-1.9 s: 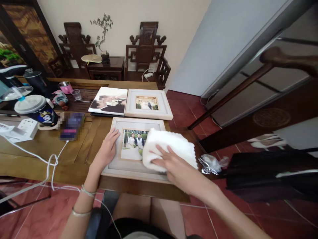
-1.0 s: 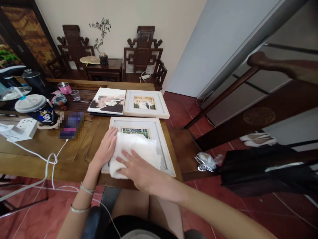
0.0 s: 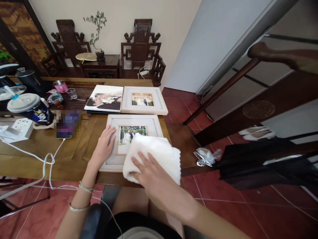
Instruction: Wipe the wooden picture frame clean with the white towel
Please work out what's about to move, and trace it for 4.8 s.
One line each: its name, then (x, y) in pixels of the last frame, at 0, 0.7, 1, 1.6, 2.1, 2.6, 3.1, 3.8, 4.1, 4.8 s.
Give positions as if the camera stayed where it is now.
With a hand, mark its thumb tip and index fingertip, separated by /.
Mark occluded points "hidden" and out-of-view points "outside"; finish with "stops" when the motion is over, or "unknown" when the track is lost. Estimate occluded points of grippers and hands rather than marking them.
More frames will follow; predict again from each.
white towel: (152, 159) (174, 154) (162, 124) (151, 116) (174, 148) (164, 125) (169, 144) (165, 153) (155, 120) (155, 136)
right hand: (141, 179)/(129, 174) (179, 177)/(155, 174) (162, 140)/(145, 133) (151, 127)/(138, 128) (180, 170)/(155, 165) (166, 140)/(148, 135) (177, 163)/(151, 157) (185, 170)/(154, 163) (160, 132)/(142, 127) (159, 154)/(138, 143)

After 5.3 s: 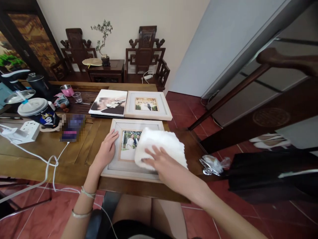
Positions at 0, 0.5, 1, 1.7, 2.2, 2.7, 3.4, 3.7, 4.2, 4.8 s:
white towel: (160, 149) (158, 136) (161, 164) (153, 131) (147, 157) (153, 136) (149, 127) (144, 152) (145, 128) (139, 153)
right hand: (164, 169)/(142, 160) (158, 152)/(141, 141) (164, 185)/(138, 178) (152, 146)/(137, 137) (155, 176)/(129, 171) (154, 154)/(136, 147) (152, 143)/(132, 137) (149, 168)/(126, 168) (148, 144)/(129, 140) (149, 169)/(124, 168)

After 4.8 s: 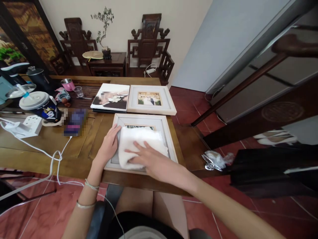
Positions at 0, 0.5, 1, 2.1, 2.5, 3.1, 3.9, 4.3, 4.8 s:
white towel: (142, 147) (140, 138) (139, 155) (183, 155) (157, 117) (174, 120) (172, 126) (179, 164) (171, 137)
right hand: (152, 163)/(127, 163) (137, 154)/(123, 154) (142, 173)/(124, 175) (186, 175)/(164, 174) (159, 133)/(140, 125) (177, 133)/(157, 132) (175, 143)/(154, 136) (191, 181)/(159, 175) (169, 153)/(153, 144)

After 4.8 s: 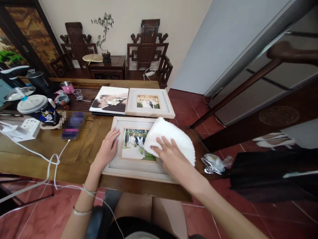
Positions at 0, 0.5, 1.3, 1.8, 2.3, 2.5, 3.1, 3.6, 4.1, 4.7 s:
white towel: (169, 141) (159, 132) (148, 138) (148, 155) (139, 129) (137, 136) (135, 159) (157, 163) (169, 166) (160, 165)
left hand: (118, 140)/(122, 133) (117, 140)/(122, 133) (118, 140)/(122, 133) (117, 140)/(123, 133) (116, 137)/(118, 125) (114, 137)/(117, 125) (115, 136)/(122, 133) stops
right hand: (167, 158)/(152, 148) (161, 144)/(141, 133) (150, 156)/(130, 147) (151, 175)/(127, 170) (136, 145)/(123, 140) (133, 152)/(120, 150) (137, 180)/(118, 178) (156, 184)/(135, 181) (167, 188)/(146, 185) (152, 184)/(140, 184)

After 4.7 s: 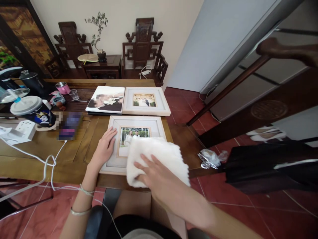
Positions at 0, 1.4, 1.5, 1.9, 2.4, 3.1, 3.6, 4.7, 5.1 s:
white towel: (156, 162) (168, 120) (171, 131) (170, 148) (168, 147) (158, 131) (157, 145) (149, 129) (146, 136)
right hand: (149, 181)/(137, 181) (169, 134)/(152, 133) (175, 146)/(155, 143) (176, 166)/(151, 162) (172, 168)/(149, 162) (159, 147)/(142, 139) (163, 165)/(139, 155) (150, 145)/(133, 137) (150, 154)/(128, 150)

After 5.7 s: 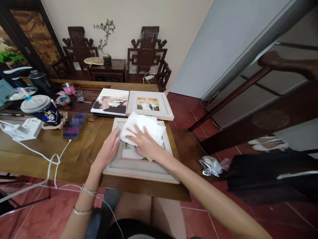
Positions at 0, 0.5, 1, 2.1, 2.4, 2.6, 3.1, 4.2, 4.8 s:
white towel: (143, 130) (141, 158) (139, 160) (136, 120) (170, 124) (177, 140) (170, 153) (168, 143) (175, 169)
right hand: (141, 147)/(124, 138) (141, 175)/(123, 175) (141, 181)/(122, 180) (134, 131)/(123, 129) (167, 135)/(153, 134) (177, 157)/(158, 151) (167, 170)/(147, 160) (172, 160)/(153, 160) (174, 190)/(151, 183)

